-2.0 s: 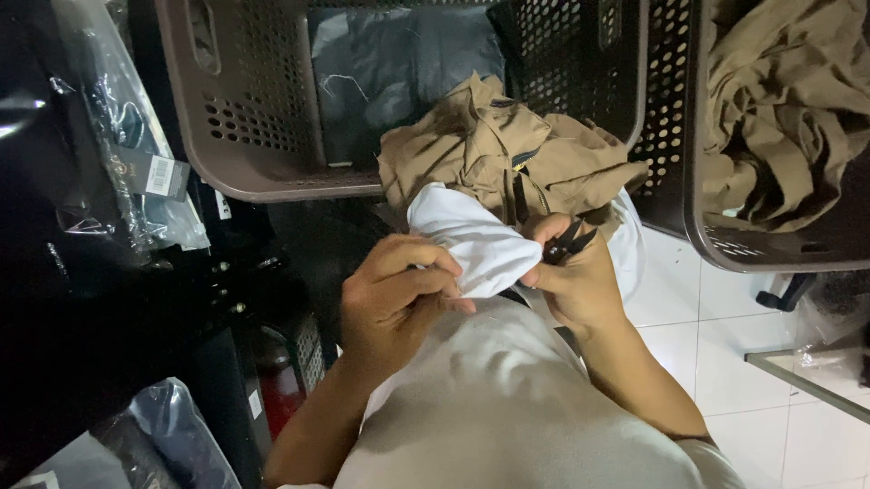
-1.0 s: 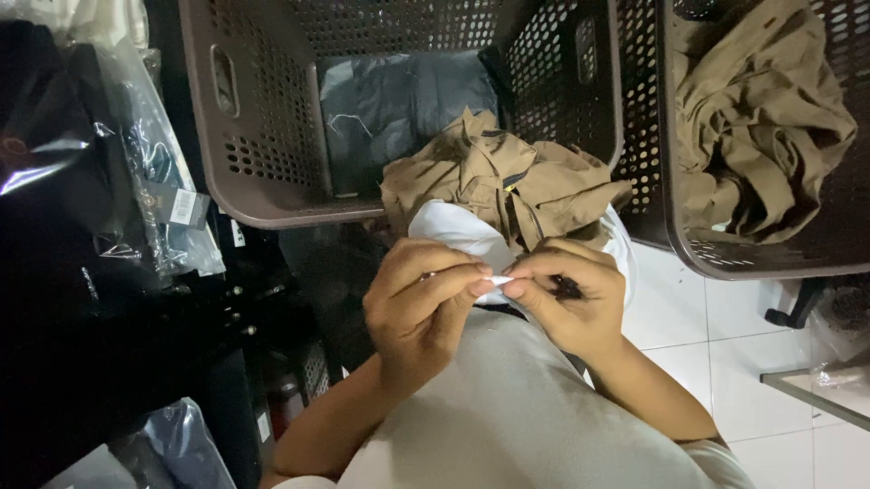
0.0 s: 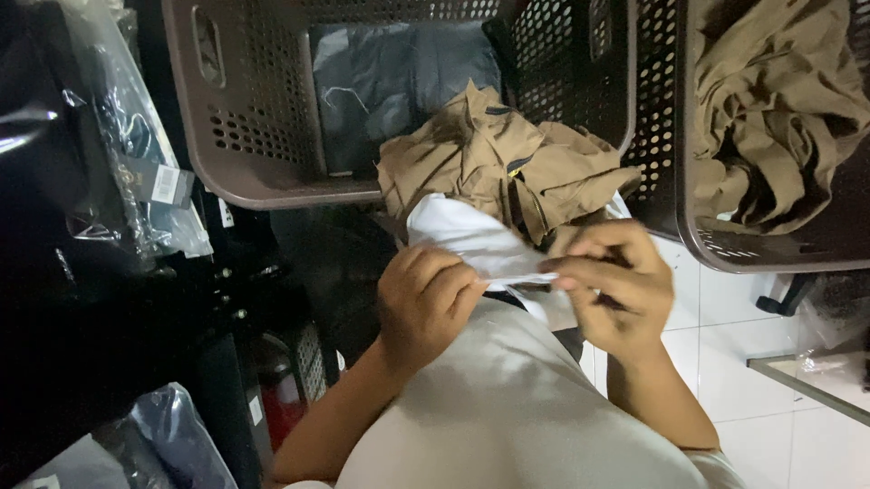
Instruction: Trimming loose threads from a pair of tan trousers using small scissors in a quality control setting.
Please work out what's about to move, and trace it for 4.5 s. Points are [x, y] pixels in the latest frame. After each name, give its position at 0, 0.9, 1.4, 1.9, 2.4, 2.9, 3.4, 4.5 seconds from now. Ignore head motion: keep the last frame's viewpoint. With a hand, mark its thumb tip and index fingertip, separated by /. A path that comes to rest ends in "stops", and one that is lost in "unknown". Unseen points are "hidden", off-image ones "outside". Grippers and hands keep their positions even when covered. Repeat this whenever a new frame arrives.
tan trousers with white pocket linings: [500, 190] [481, 192] [489, 189] [485, 189] [480, 185] [481, 188] [480, 191] [481, 197]
small black thread scissors: [601, 292] [645, 272] [572, 275] [551, 331] [515, 314] [514, 319] [522, 278] [512, 310]
left hand: [479, 268]/[473, 279] [452, 293]/[459, 284] [448, 286]/[454, 281] [466, 241]/[473, 250] [473, 233]/[472, 259] [483, 234]/[474, 252] [470, 270]/[471, 256] [448, 244]/[450, 278]
right hand: [563, 268]/[554, 273] [606, 271]/[616, 234] [538, 232]/[525, 233] [532, 290]/[513, 274] [490, 280]/[477, 265] [488, 302]/[485, 293] [500, 247]/[498, 257] [497, 271]/[478, 282]

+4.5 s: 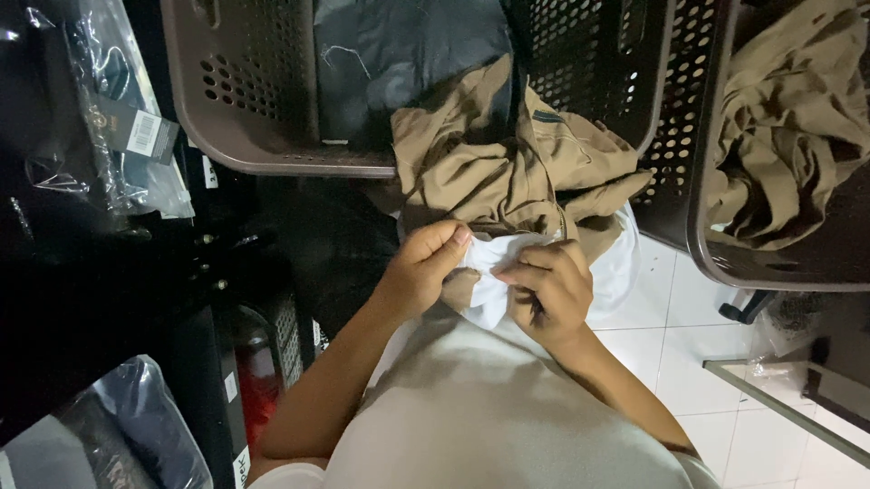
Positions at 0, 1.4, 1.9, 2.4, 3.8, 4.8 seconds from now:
tan trousers with white pocket linings: [511, 182] [513, 180] [516, 179] [525, 174] [529, 177] [518, 180]
small black thread scissors: [533, 304] [544, 271] [545, 270] [555, 243] [624, 265] [570, 278]
left hand: [468, 229]/[466, 265] [479, 287]/[488, 288] [486, 269]/[487, 255] [482, 237]/[487, 245] [542, 258]/[553, 245] [553, 237]/[554, 236]
right hand: [522, 262]/[499, 271] [505, 253]/[504, 255] [503, 251]/[502, 250] [520, 227]/[518, 224] [574, 242]/[583, 244] [562, 283]/[553, 260]

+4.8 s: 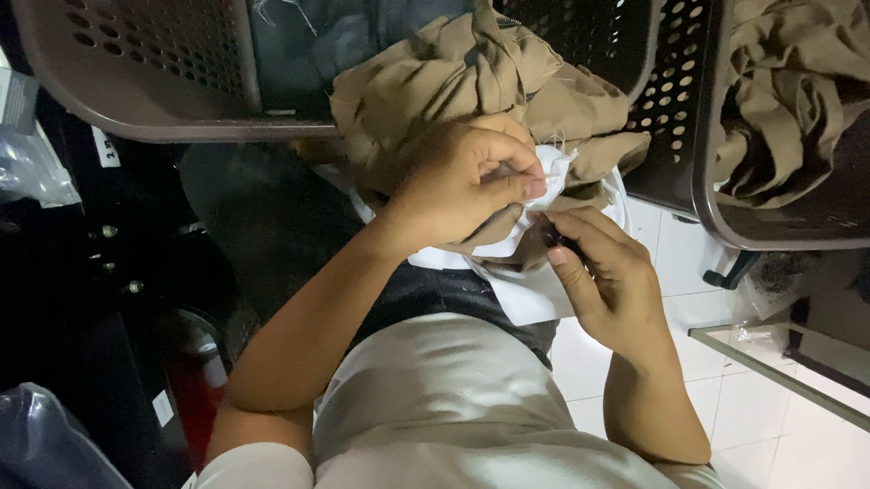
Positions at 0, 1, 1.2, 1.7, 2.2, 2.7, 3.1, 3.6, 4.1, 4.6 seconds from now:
small black thread scissors: [559, 239] [531, 219] [531, 217] [527, 219] [525, 222] [561, 225] [570, 241] [640, 246] [532, 225] [570, 224]
right hand: [550, 246]/[538, 219] [540, 226]/[526, 219] [541, 229]/[528, 219] [537, 229]/[526, 216] [535, 233]/[522, 226] [573, 232]/[555, 226] [511, 229]/[533, 209] [624, 270]/[641, 257] [508, 214]/[521, 206] [521, 225]/[535, 224]

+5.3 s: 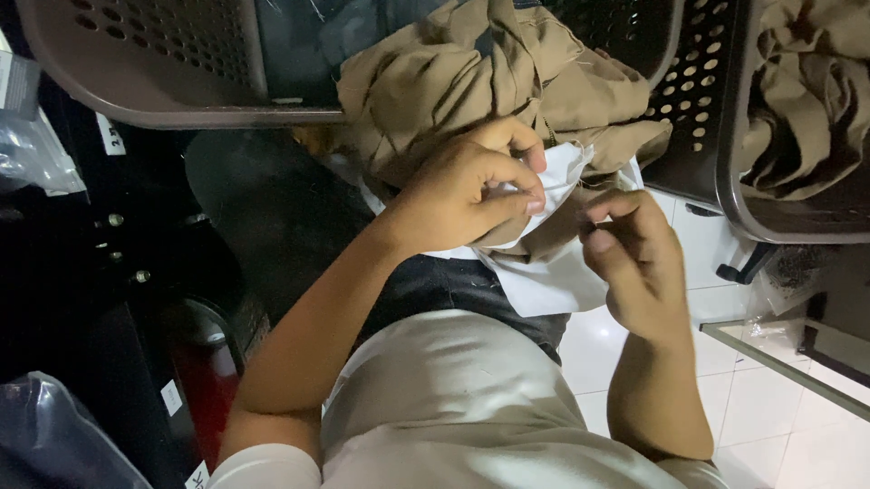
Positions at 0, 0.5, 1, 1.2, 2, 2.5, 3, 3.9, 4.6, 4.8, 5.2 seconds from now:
tan trousers with white pocket linings: [503, 117] [501, 119] [498, 124] [500, 124] [497, 122] [502, 140] [513, 142] [508, 138] [519, 138] [511, 143] [509, 138]
small black thread scissors: [589, 228] [550, 223] [543, 226] [545, 225] [546, 222] [609, 209] [563, 222] [557, 206] [629, 213] [563, 216] [566, 209]
left hand: [533, 209]/[533, 209] [535, 201]/[535, 198] [513, 208]/[516, 218] [513, 204]/[519, 214] [512, 200]/[519, 210] [509, 214]/[521, 187] [483, 269]/[468, 212] [469, 274]/[451, 239] [516, 215]/[516, 213] [509, 209]/[517, 211] [518, 208]/[519, 207]
right hand: [599, 230]/[593, 215] [565, 241]/[569, 233] [559, 235]/[559, 233] [563, 233]/[561, 236] [564, 227]/[572, 245] [569, 206]/[578, 179] [525, 215]/[530, 207] [507, 220]/[511, 213] [596, 221]/[600, 193] [581, 244]/[574, 201] [571, 232]/[565, 205]

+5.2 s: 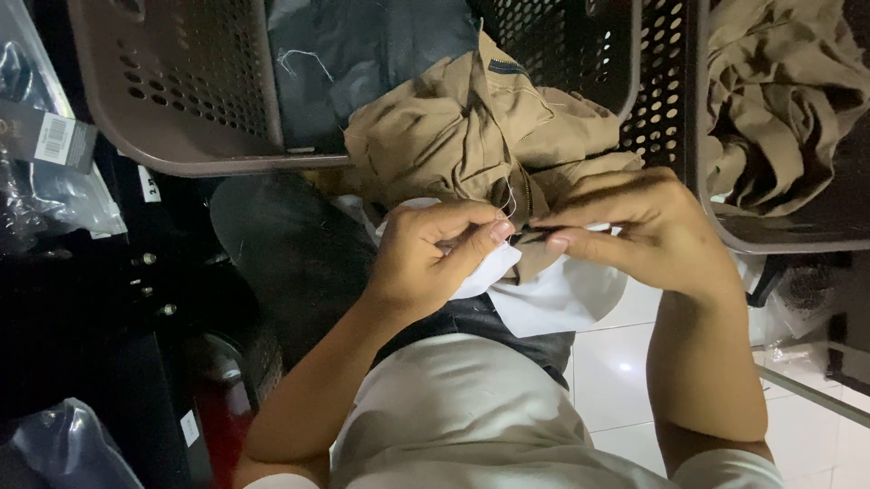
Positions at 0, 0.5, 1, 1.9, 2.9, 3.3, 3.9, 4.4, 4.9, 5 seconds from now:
small black thread scissors: [546, 232] [536, 234] [533, 225] [574, 297] [570, 321] [584, 323] [573, 284] [541, 302] [615, 271] [601, 286]
left hand: [502, 233]/[503, 232] [504, 234]/[508, 230] [496, 230]/[505, 224] [507, 318]/[487, 254] [506, 304]/[499, 299] [494, 325]/[492, 316] [500, 306]/[493, 298] [503, 303]/[497, 296] [475, 278]/[479, 281] [455, 261]/[470, 283]
right hand: [553, 252]/[545, 228] [539, 249]/[535, 232] [547, 237]/[543, 221] [518, 309]/[547, 287] [513, 322]/[521, 300] [522, 324]/[536, 312] [575, 297]/[562, 279] [547, 323]/[548, 301] [585, 342]/[573, 251] [550, 344]/[550, 281]

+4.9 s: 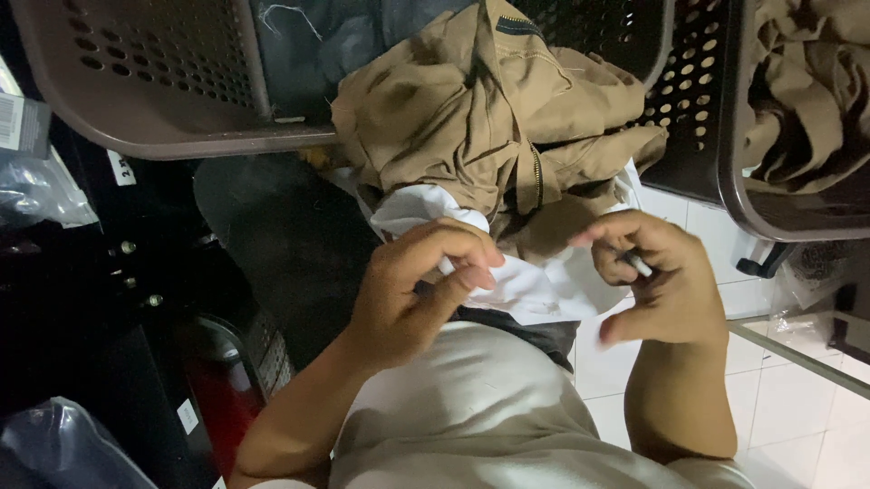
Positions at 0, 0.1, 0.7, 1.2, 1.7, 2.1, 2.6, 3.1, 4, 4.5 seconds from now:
small black thread scissors: [635, 264] [616, 277] [645, 296] [600, 297] [612, 261] [590, 267] [591, 282] [549, 274] [535, 268] [536, 267]
left hand: [481, 275]/[485, 277] [460, 259]/[475, 281] [513, 292]/[517, 280] [510, 288]/[515, 281] [514, 288]/[524, 277] [512, 281]/[513, 271] [506, 272]/[508, 270] [492, 259]/[500, 253] stops
right hand: [597, 339]/[588, 240] [558, 337]/[561, 271] [567, 311]/[581, 305] [538, 308]/[546, 288] [557, 278]/[565, 269] [532, 278]/[540, 269] [539, 270]/[541, 266] [536, 277]/[542, 244] [529, 272]/[528, 249] [524, 277]/[530, 247]

